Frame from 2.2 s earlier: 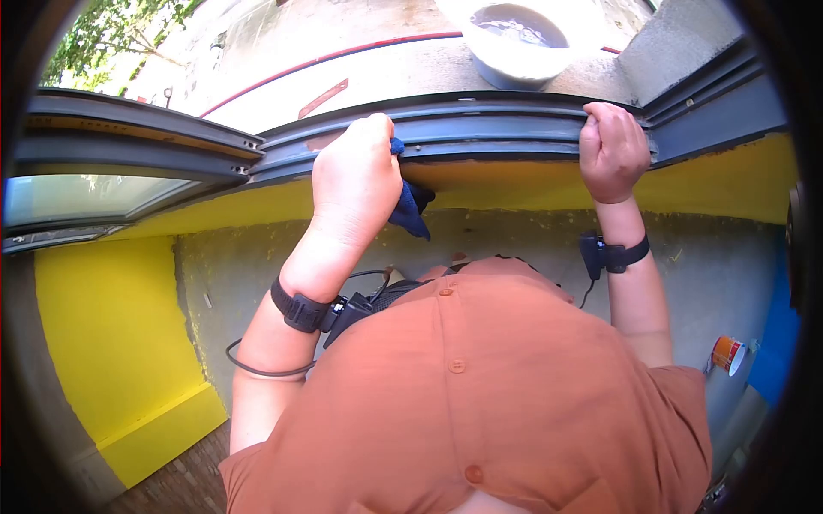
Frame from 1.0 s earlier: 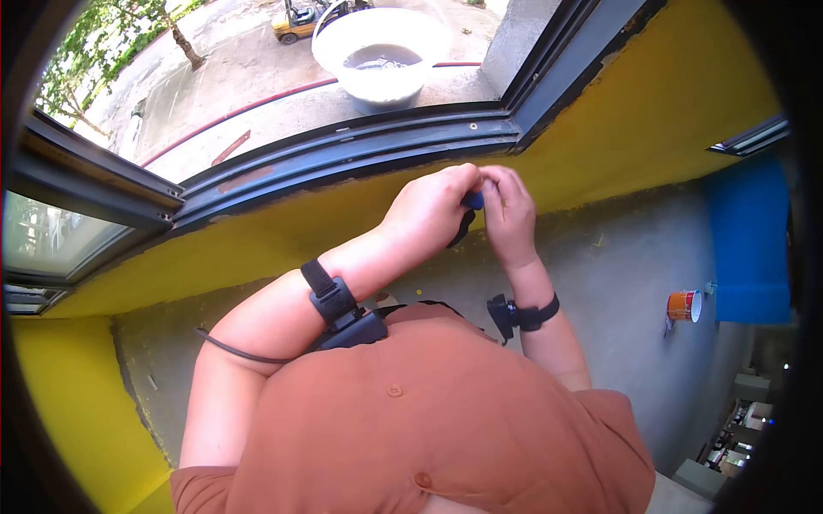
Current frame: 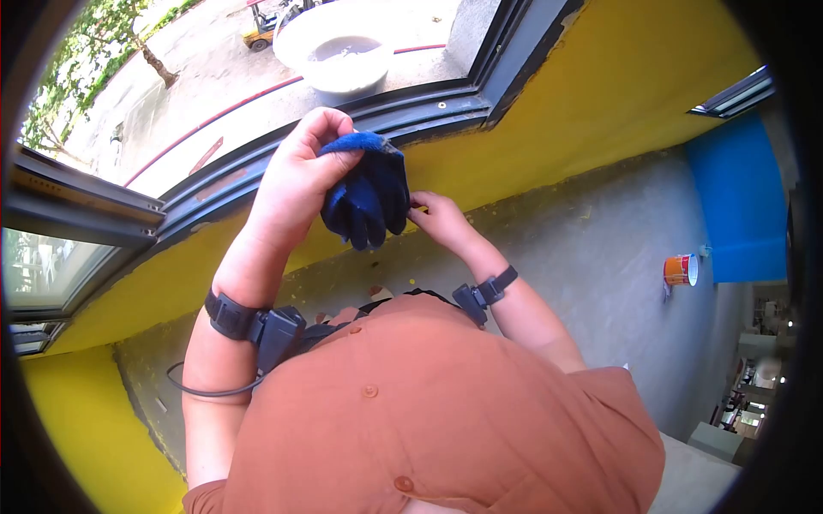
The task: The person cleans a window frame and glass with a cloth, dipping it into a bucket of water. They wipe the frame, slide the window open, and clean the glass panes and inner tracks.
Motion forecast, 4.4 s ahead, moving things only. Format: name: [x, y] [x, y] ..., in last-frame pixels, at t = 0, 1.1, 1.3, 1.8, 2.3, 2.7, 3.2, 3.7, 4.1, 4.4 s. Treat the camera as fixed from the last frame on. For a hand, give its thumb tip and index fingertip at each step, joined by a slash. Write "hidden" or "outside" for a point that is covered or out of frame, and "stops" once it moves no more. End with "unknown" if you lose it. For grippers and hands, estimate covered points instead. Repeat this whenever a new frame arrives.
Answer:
blue cleaning cloth: [366, 190] [395, 230] [404, 218] [405, 210] [430, 176] [416, 217] [384, 203] [348, 224] [305, 238] [276, 250]
left hand: [361, 150]/[354, 136] [298, 241]/[303, 221] [307, 249]/[314, 227] [302, 247]/[307, 227] [350, 231]/[359, 206] [328, 259]/[338, 238] [297, 252]/[306, 227] [260, 263]/[266, 239] [238, 283]/[239, 259] [233, 296]/[232, 275]
right hand: [409, 212]/[405, 195] [501, 153]/[486, 150] [494, 147]/[488, 136] [516, 139]/[496, 132] [505, 101]/[515, 101] [479, 143]/[484, 135] [466, 115]/[484, 121] [430, 122]/[440, 128] [349, 150]/[362, 151] [281, 180]/[272, 184]

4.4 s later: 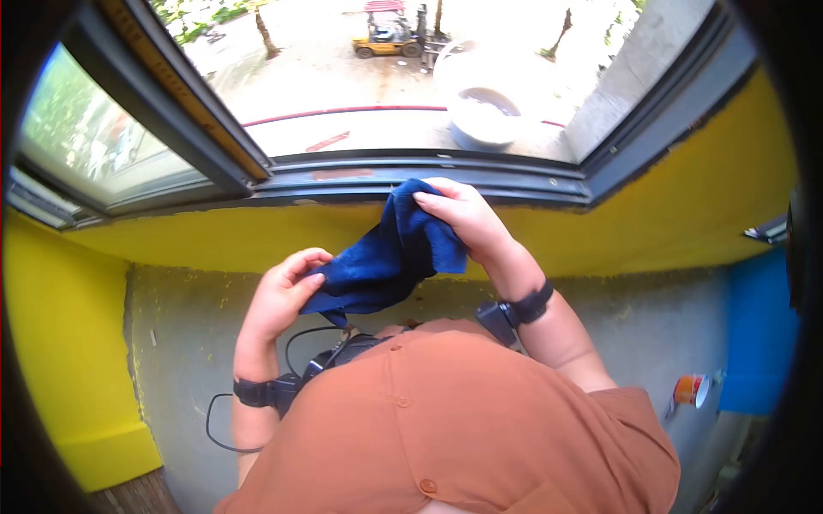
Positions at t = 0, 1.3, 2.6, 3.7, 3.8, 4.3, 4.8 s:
blue cleaning cloth: [386, 254] [237, 376] [170, 337] [168, 265] [176, 261] [299, 227] [208, 188]
white plastic bucket: [485, 108] [485, 114] hidden [210, 127] stops
left hand: [322, 278]/[329, 259] [173, 391]/[173, 388] [137, 319]/[135, 316] [119, 245]/[121, 238] [132, 244]/[134, 233] [118, 246]/[119, 238] [71, 210]/[69, 209]
right hand: [419, 196]/[404, 195] [524, 109]/[513, 117] [269, 97]/[271, 114] [216, 282]/[207, 253] [229, 265]/[225, 246] [324, 191]/[314, 181] [211, 202]/[203, 187]

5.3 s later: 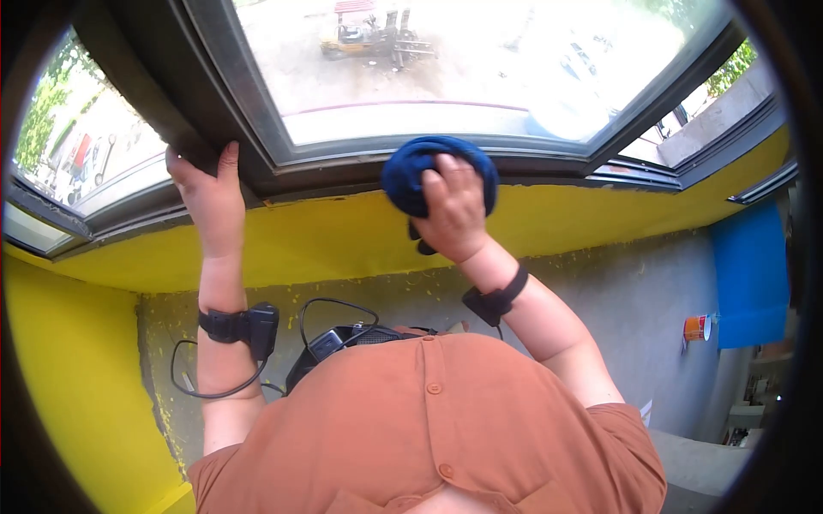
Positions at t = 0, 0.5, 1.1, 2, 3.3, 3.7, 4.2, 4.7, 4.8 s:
blue cleaning cloth: [431, 173] [295, 190] [401, 181] [574, 230] [517, 172] [325, 176] [288, 219] [368, 142] [408, 26]
right hand: [424, 205]/[425, 172] [281, 220]/[267, 203] [400, 210]/[400, 169] [610, 222]/[600, 221] [487, 184]/[499, 170] [314, 192]/[291, 172] [294, 229]/[297, 221] outside unknown

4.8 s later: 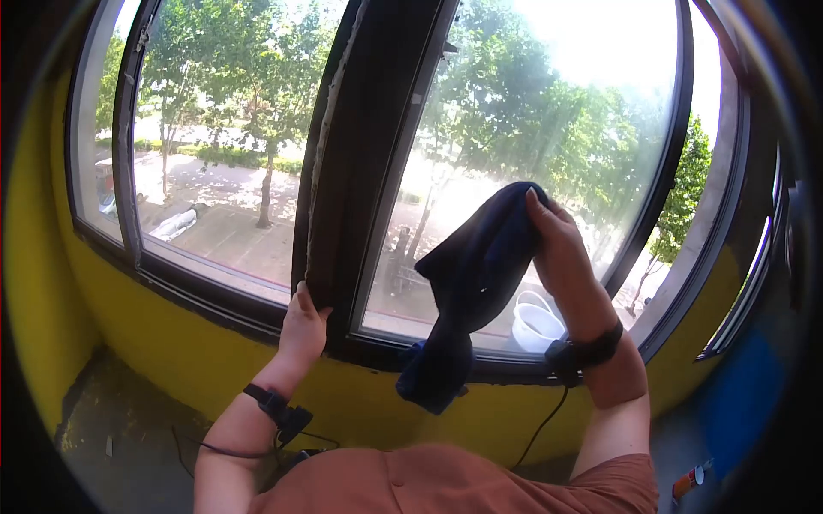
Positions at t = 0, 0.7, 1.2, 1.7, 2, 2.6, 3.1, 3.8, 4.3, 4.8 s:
blue cleaning cloth: [469, 283] [502, 48] [425, 107] [385, 272] [372, 369] [447, 277] [394, 330] [453, 133] [608, 154] [530, 212]
left hand: [326, 308]/[301, 281] [327, 312]/[299, 284] [327, 314]/[300, 285] [312, 302]/[316, 286] [310, 303]/[304, 286] [325, 314]/[303, 287] [324, 312]/[300, 285] [322, 316]/[301, 291] [315, 321]/[296, 292] [315, 320]/[295, 290]
right hand: [530, 192]/[511, 198] outside [403, 5]/outside [344, 285]/[340, 257] [354, 375]/[337, 366] [429, 222]/[432, 197] [380, 321]/[371, 308] [447, 51]/[445, 38] [650, 90]/[657, 83] [504, 201]/[501, 187]

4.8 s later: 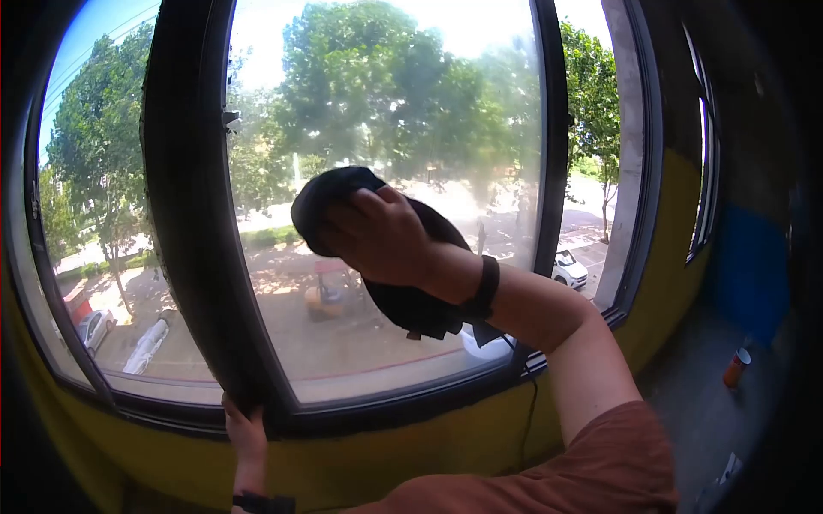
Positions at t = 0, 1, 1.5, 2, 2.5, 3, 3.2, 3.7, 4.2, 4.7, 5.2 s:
blue cleaning cloth: [379, 244] [518, 118] [509, 243] [400, 362] [514, 310] [540, 306] [553, 305] [607, 306] [570, 346] [583, 360] [618, 372]
dark-framed sliding window sash: [386, 186] [386, 186] [386, 186] [386, 186] [386, 186] [409, 297] [422, 293] [493, 292] [529, 290] [529, 290] [522, 275]
left hand: [257, 408]/[228, 388] [252, 414]/[224, 392] [248, 407]/[222, 389] [246, 401]/[220, 384] [247, 400]/[221, 385] [244, 398]/[214, 387] [243, 398]/[215, 387] [244, 398]/[214, 388] [241, 399]/[208, 388] [421, 371]/[417, 363] [447, 355]/[440, 358]
right hand: [345, 246]/[332, 235] [504, 18]/[511, 3] [509, 190]/[532, 174] [395, 383]/[385, 379] [510, 306]/[509, 292] [537, 297]/[534, 286] [553, 294]/[551, 284] [607, 267]/[602, 259] [574, 336]/[579, 327] [588, 341]/[586, 339] [631, 370]/[629, 369]

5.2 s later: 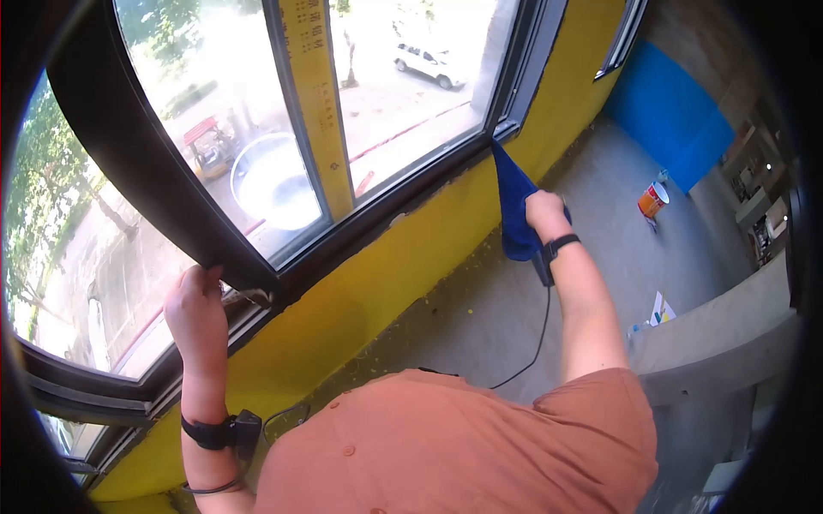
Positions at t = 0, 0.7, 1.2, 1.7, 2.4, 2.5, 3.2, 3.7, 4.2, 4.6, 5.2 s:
blue cleaning cloth: [517, 208] [544, 165] [577, 277] [512, 302] [419, 290] [408, 294] [372, 288] [311, 248] hidden outside [298, 114]
dark-framed sliding window sash: [328, 90] [315, 101] [334, 81] [404, 66] [430, 36] stops
thin strip of old sealant: [251, 296] [251, 296] [251, 296] [251, 296] [297, 262] [288, 273] [246, 361] hidden hidden hidden hidden
left hand: [214, 275]/[207, 284] [216, 275]/[211, 259] [228, 265]/[223, 255] [290, 213]/[275, 219] [293, 253]/[291, 253] [284, 271]/[284, 269] [231, 373]/[237, 372] [203, 468]/[199, 464] [108, 441]/[97, 432] [67, 401]/[51, 401] [65, 391]/[51, 399]
right hand: [535, 208]/[533, 205] [580, 138]/[585, 130] [588, 243]/[589, 241] [524, 281]/[525, 275] [427, 271]/[420, 256] [415, 270]/[407, 256] [374, 257]/[369, 220] [255, 111]/[255, 57] unknown

